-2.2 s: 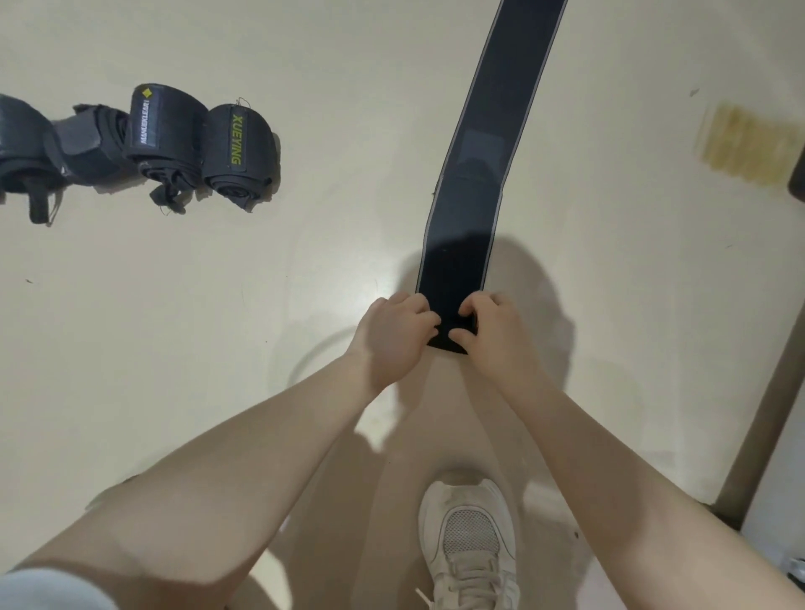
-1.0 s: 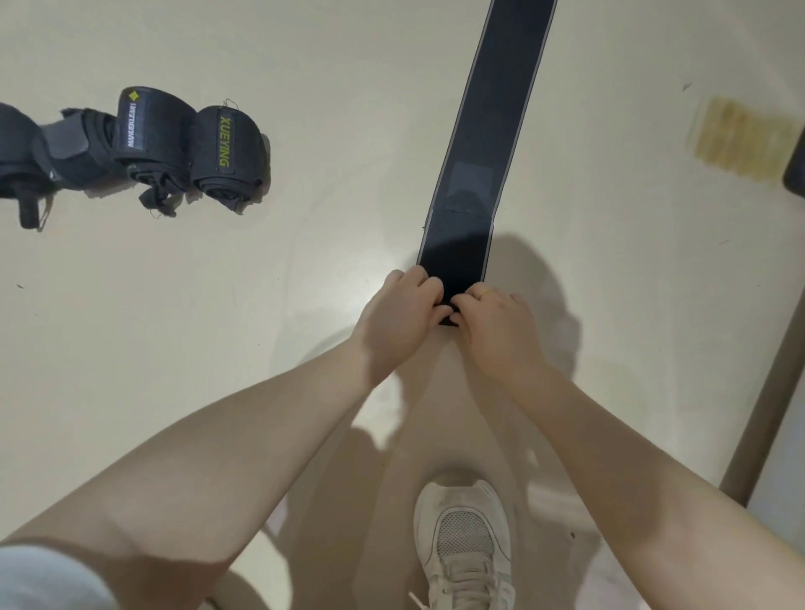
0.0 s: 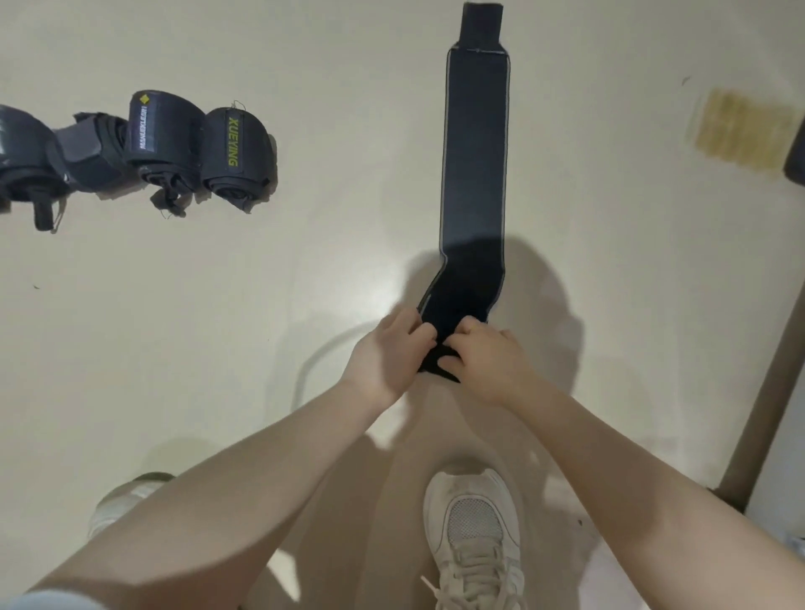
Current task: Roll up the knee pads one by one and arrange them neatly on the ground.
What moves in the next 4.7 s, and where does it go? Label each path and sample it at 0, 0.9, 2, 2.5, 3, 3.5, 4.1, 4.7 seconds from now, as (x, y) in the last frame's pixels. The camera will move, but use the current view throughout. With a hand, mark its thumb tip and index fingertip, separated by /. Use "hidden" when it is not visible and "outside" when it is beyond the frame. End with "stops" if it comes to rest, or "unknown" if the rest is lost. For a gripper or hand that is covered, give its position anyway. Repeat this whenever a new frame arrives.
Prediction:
black knee wrap with grey edging: (473, 226) (466, 218) (471, 215) (483, 219) (478, 212) (486, 209) (477, 240) (462, 243)
left hand: (426, 340)/(419, 344) (413, 388)/(425, 319) (434, 293)/(429, 293) (445, 307)/(429, 319) (458, 278)/(445, 284) (464, 266)/(451, 261) (449, 301)/(449, 287) (442, 312)/(422, 300)
right hand: (436, 347)/(439, 340) (447, 312)/(451, 296) (451, 310)/(461, 298) (449, 308)/(455, 317) (457, 318)/(471, 301) (468, 304)/(483, 292) (464, 305)/(473, 292) (462, 322)/(467, 278)

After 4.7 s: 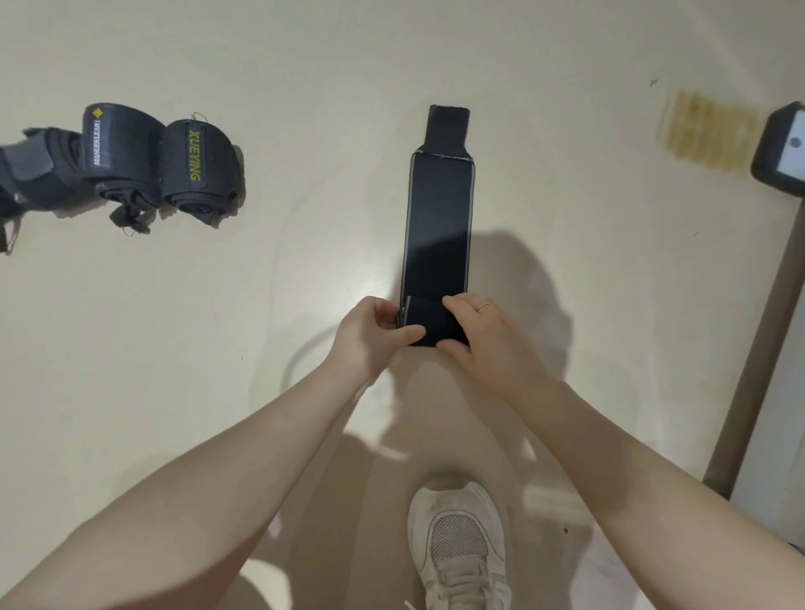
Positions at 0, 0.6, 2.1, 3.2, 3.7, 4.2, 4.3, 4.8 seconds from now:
black knee wrap with grey edging: (436, 252) (437, 267) hidden hidden hidden hidden hidden outside
left hand: (419, 324)/(399, 311) (423, 324)/(407, 285) unknown

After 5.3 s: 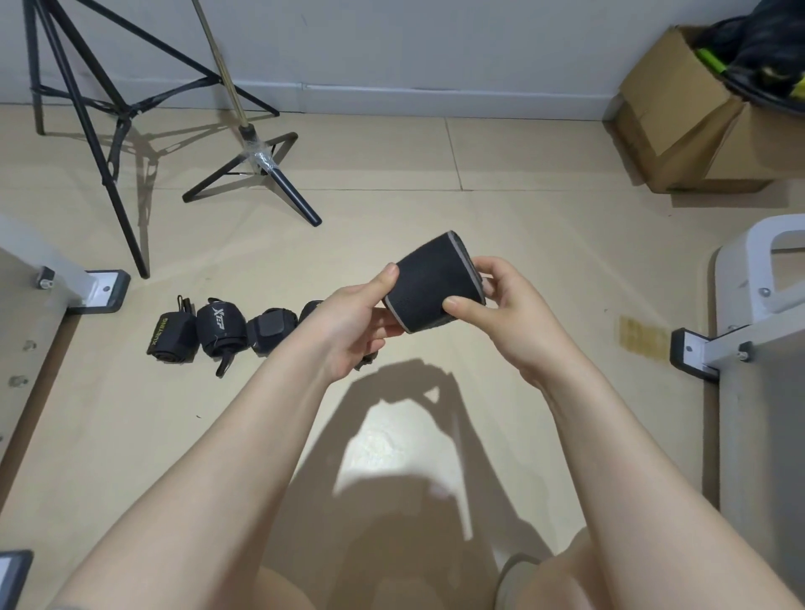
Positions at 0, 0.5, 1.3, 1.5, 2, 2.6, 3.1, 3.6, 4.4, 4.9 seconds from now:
black knee wrap with grey edging: (433, 282) (436, 278) (442, 312) (439, 302) (427, 304) (440, 286) (376, 274) (423, 297) (392, 299) (379, 358)
left hand: (398, 268)/(418, 293) (407, 269)/(413, 294) (431, 296)/(414, 271) (428, 286)/(414, 255) (402, 274)/(415, 283) (443, 283)/(435, 301) (372, 252)/(383, 280) (419, 279)/(440, 315) (384, 273)/(416, 316) (295, 356)/(300, 359)
right hand: (444, 299)/(450, 266) (453, 292)/(454, 264) (445, 290)/(439, 278) (440, 288)/(447, 264) (419, 302)/(433, 269) (428, 300)/(458, 271) (421, 312)/(427, 309) (451, 280)/(462, 261) (390, 312)/(403, 285) (379, 356)/(390, 355)

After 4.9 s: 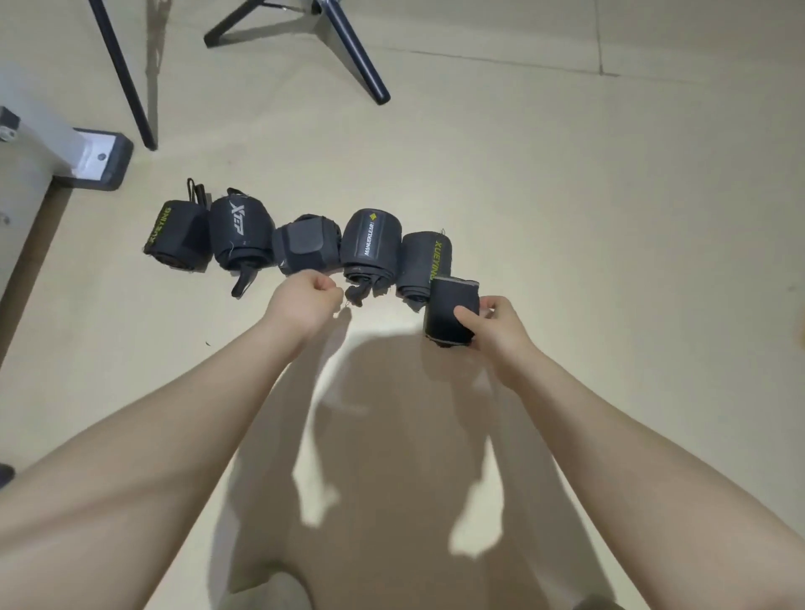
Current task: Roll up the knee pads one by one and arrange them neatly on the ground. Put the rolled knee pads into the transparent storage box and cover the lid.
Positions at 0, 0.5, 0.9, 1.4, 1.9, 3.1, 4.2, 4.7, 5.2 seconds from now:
black knee wrap with grey edging: (452, 312) (490, 328) stops
rolled knee pad with yellow XUEYING lettering: (424, 265) (424, 265) (428, 274) (620, 305) hidden hidden hidden hidden hidden
rolled knee pad with white text and yellow diamond: (371, 249) (376, 241) (384, 251) (406, 231) hidden hidden hidden hidden hidden
left hand: (334, 291)/(340, 296) (404, 243)/(356, 218) (397, 261)/(367, 225) (437, 245)/(367, 173) unknown
right hand: (451, 308)/(466, 309) (437, 265)/(468, 233) (408, 270)/(447, 260) (576, 315)/(591, 296) unknown

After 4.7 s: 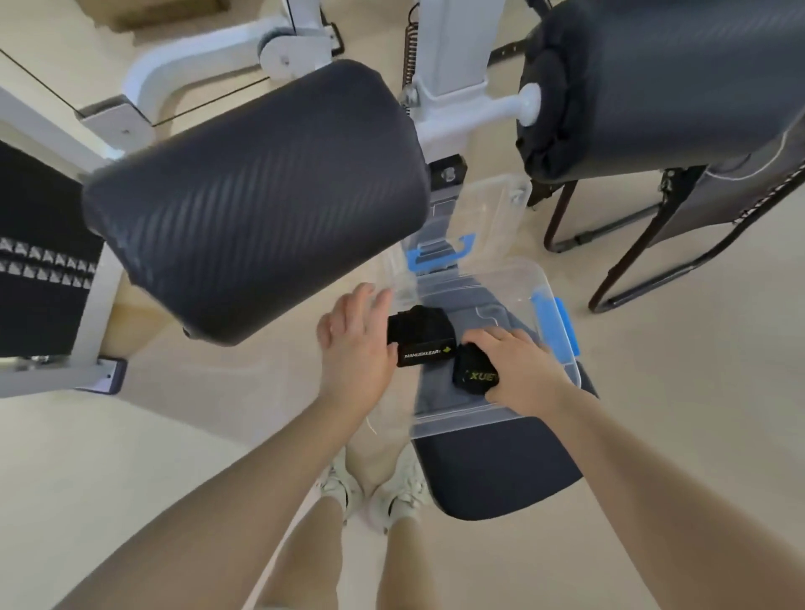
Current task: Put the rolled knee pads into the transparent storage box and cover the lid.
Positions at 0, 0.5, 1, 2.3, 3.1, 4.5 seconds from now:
rolled knee pad with yellow XUEYING lettering: (475, 369) (473, 382) (445, 399) hidden hidden hidden
transparent storage box with blue latches: (470, 350) (483, 354) (494, 350) hidden hidden hidden
left hand: (391, 343)/(384, 288) (402, 355)/(372, 315) (415, 359)/(381, 323) unknown
right hand: (487, 385)/(461, 333) (470, 403)/(439, 344) (451, 381)/(429, 338) outside outside outside

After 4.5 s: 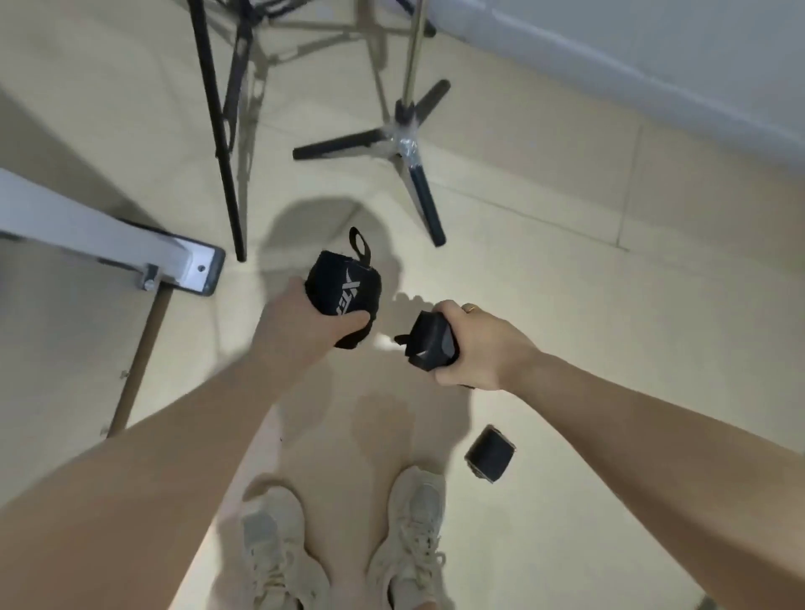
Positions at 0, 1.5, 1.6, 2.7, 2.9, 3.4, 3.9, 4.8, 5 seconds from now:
rolled knee pad with grey tab: (430, 341) hidden hidden hidden hidden outside outside hidden hidden
rolled knee pad with white XTEP logo: (342, 296) hidden hidden hidden hidden outside outside hidden hidden

